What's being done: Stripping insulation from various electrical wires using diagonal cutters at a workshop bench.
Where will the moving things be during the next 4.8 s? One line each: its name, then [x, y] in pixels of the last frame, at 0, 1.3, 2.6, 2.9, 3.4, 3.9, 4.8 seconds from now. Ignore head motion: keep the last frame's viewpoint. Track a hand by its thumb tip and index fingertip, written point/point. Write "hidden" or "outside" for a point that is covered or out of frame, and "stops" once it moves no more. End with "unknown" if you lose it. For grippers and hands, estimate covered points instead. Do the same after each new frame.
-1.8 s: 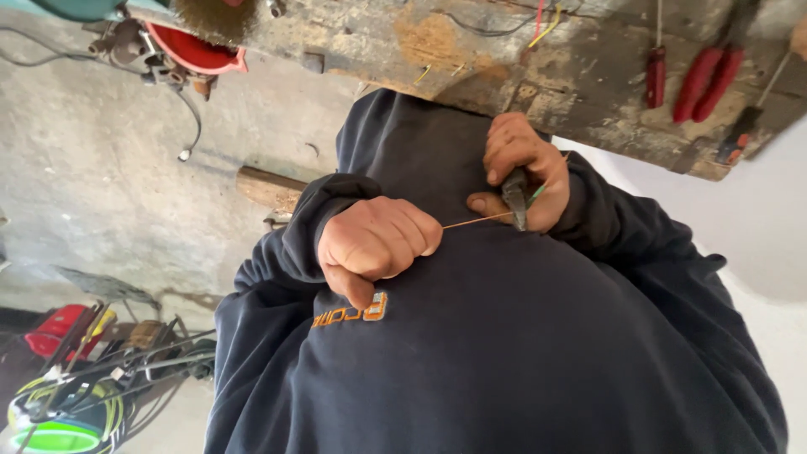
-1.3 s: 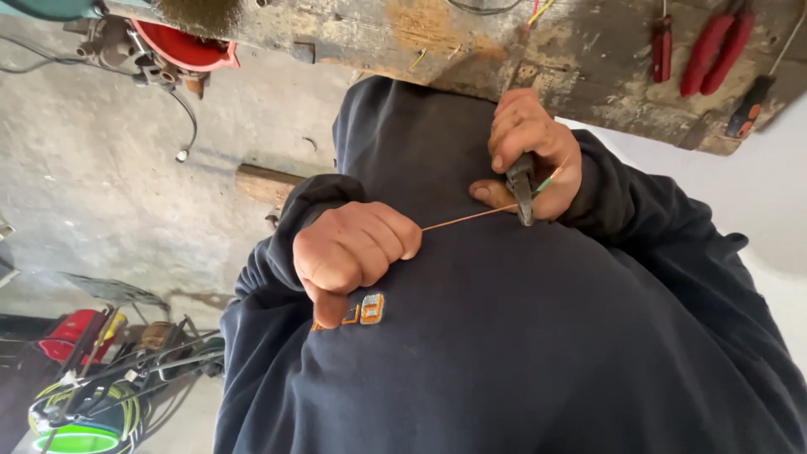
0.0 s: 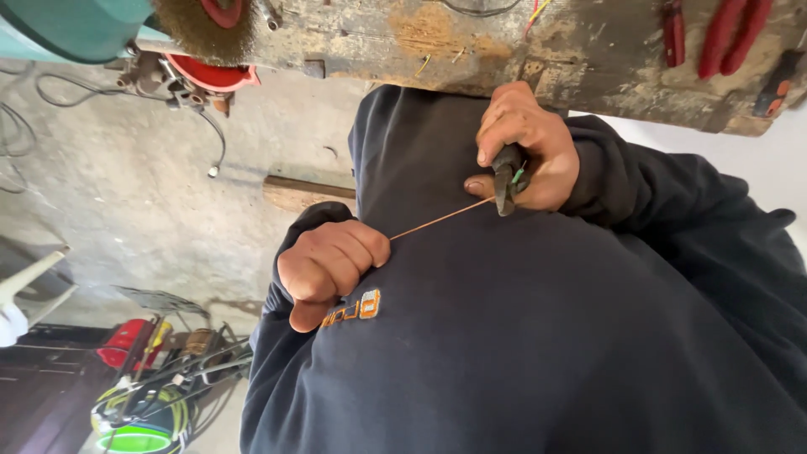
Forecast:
red and black diagonal cutters: [507, 174] [529, 113] [525, 122] [498, 144] [392, 154] [463, 144] [580, 70]
green insulated wire: [518, 175] hidden hidden hidden hidden [443, 143] [525, 118]
bare copper wire: [435, 221] [466, 112] [205, 65] hidden hidden hidden hidden
left hand: [282, 335]/[311, 289] [492, 112]/[481, 100] [201, 57]/[209, 58] [153, 38]/[164, 49] [356, 127]/[388, 123] [393, 143]/[444, 147] [522, 147]/[520, 135]
right hand: [475, 184]/[493, 159] [523, 125]/[514, 78] [523, 119]/[513, 101] [490, 138]/[494, 121] [394, 162]/[398, 134] [437, 165]/[436, 161] [524, 134]/[518, 129]

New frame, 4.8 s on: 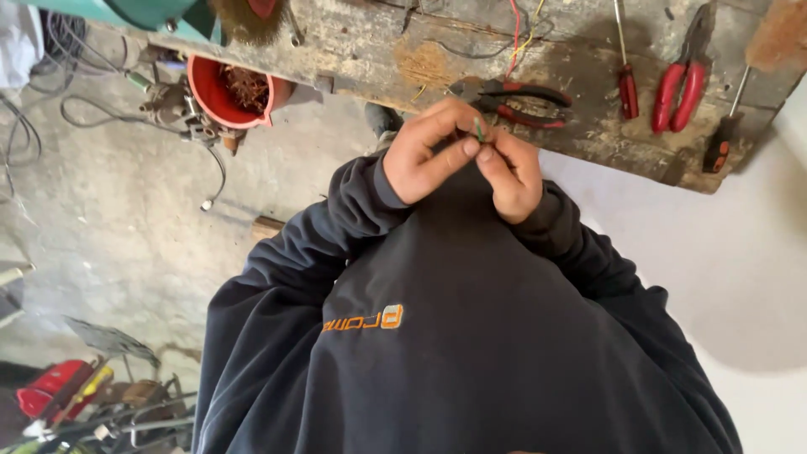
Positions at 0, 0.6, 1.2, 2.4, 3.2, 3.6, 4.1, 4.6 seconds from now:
red and black diagonal cutters: [514, 102] [514, 102] [514, 102] [514, 102] [517, 92] [542, 96] [495, 118] [489, 119]
green insulated wire: [480, 132] [492, 172] [470, 178] [446, 40] [500, 67] [508, 77] [502, 59] [504, 79]
left hand: [475, 151]/[473, 141] [480, 184]/[475, 169] [433, 177]/[435, 170] [435, 44]/[467, 43] [467, 95]/[477, 110] [468, 102]/[467, 99] [460, 106]/[457, 97] [457, 113]/[454, 103]
right hand: [481, 153]/[476, 151] [496, 178]/[510, 175] [510, 178]/[530, 182] [485, 154]/[481, 149] [520, 111]/[532, 69] [520, 140]/[522, 103] [492, 145]/[485, 94] [489, 143]/[478, 100]

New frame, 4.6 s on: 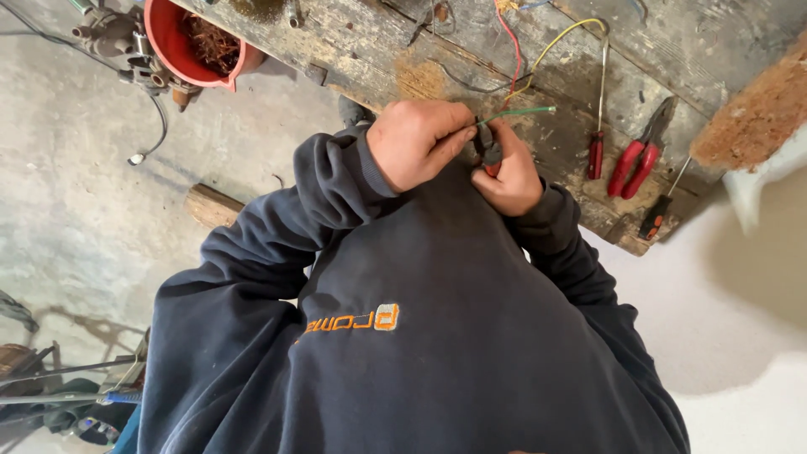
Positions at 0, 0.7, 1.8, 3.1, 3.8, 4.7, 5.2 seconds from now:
red and black diagonal cutters: [487, 146] [472, 145] [512, 124] [527, 123] [527, 123] [527, 123] [607, 143]
green insulated wire: [511, 113] hidden [468, 142] hidden [451, 161] hidden hidden
left hand: [471, 138]/[469, 128] [458, 119]/[452, 117] [460, 148]/[463, 154] [205, 63]/[204, 63] [446, 178]/[451, 174] [448, 105]/[464, 87] [476, 62]/[500, 29]
right hand: [478, 167]/[475, 125] [461, 173]/[467, 169] [499, 141]/[531, 112] [477, 184]/[478, 178] [443, 176]/[453, 170] [528, 133]/[547, 102] [541, 168]/[541, 151]

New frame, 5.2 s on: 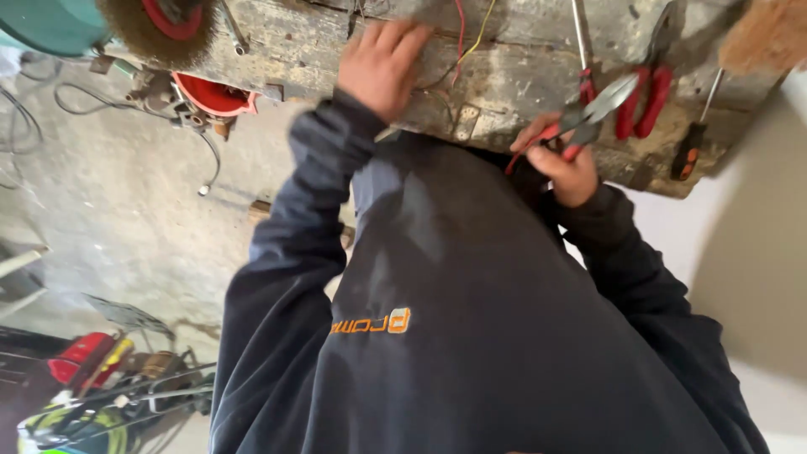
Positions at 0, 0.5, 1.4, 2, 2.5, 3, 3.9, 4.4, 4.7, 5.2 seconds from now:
red and black diagonal cutters: [577, 122] [553, 166] [492, 155] [492, 168] [482, 174] [482, 173] [478, 179] [481, 174] [489, 175] [476, 183]
red insulated wire: [462, 28] [472, 69] [494, 161] [500, 205] [474, 214] [471, 217] [474, 213] [473, 214] [488, 213] [478, 226]
right hand: [525, 156]/[525, 135] [526, 187]/[532, 157] [494, 166]/[499, 118] [487, 165]/[491, 139] [468, 174]/[482, 136] [473, 172]/[481, 138] [467, 174]/[476, 138] [478, 176]/[477, 138] [484, 168]/[487, 147] [462, 184]/[472, 143]

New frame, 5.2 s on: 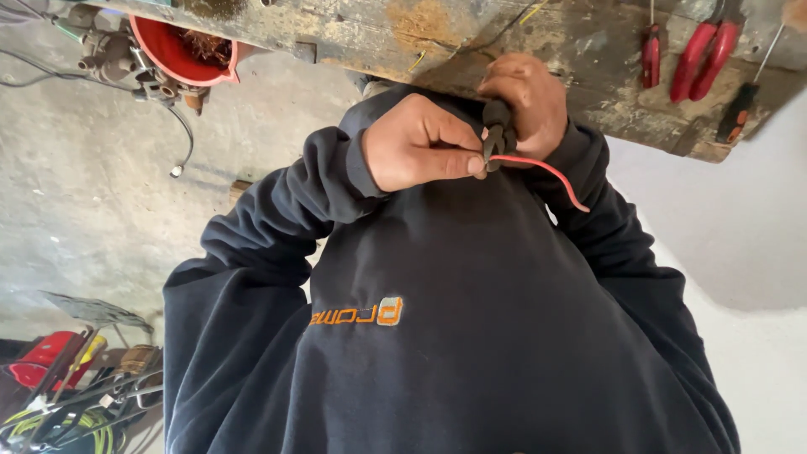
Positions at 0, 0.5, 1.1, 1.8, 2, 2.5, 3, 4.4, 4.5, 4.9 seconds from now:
red and black diagonal cutters: [497, 130] [497, 131] [518, 151] [494, 200] [497, 201] [582, 191] [515, 166] [505, 196] [505, 199] [511, 195]
red insulated wire: [532, 163] [539, 151] [545, 78] [517, 181] [539, 200] [516, 200] [526, 144] [538, 196] [533, 204] [499, 202]
left hand: [477, 168]/[479, 171] [472, 168]/[472, 166] [470, 241]/[524, 199] [472, 271]/[454, 262] [448, 265]/[436, 261] [417, 269]/[409, 262] [442, 292]/[434, 253] [457, 241]/[438, 247] [456, 244]/[435, 249] [446, 241]/[422, 244]
right hand: [471, 136]/[486, 88] [479, 137]/[487, 105] [489, 173]/[488, 121] [472, 220]/[467, 193] [481, 217]/[482, 197] [514, 191]/[553, 193] [492, 171]/[485, 129] [475, 206]/[480, 188] [474, 210]/[486, 193] [475, 204]/[494, 191]

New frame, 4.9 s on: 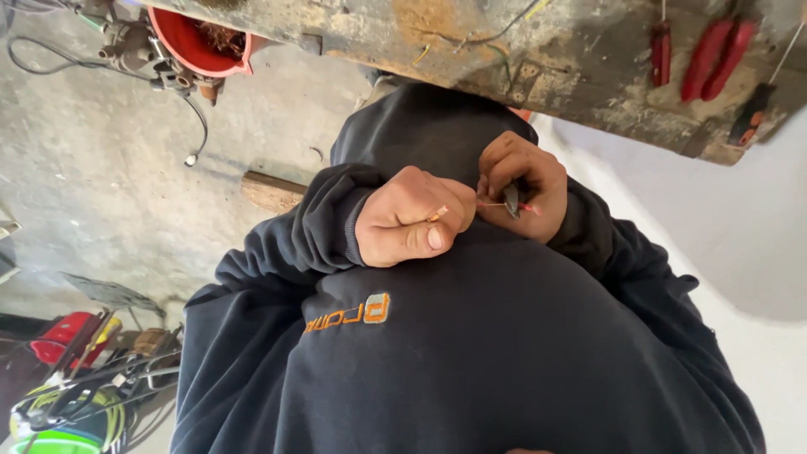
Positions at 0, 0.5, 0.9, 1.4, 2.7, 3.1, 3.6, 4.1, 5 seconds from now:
red and black diagonal cutters: [512, 197] [547, 188] [589, 139] outside [552, 106] [615, 80] [618, 95] [619, 63] [535, 92]
red insulated wire: [498, 204] [487, 195] [335, 126] [350, 147] [454, 125] [468, 86] [498, 112] [499, 113] [450, 63]
left hand: [441, 244]/[420, 246] [426, 234]/[409, 235] [237, 197]/[283, 222] [244, 141]/[310, 172] [383, 118]/[438, 103] [424, 104]/[421, 86] [455, 127]/[459, 74] [478, 136]/[495, 130] [434, 79]/[465, 85]
right hand: [477, 206]/[495, 193] [495, 193]/[526, 182] [567, 140]/[587, 120] [553, 22]/outside [528, 128]/[526, 110] [594, 82]/[593, 58] [596, 89]/[601, 79] [590, 58]/[595, 37] [521, 127]/[511, 104]

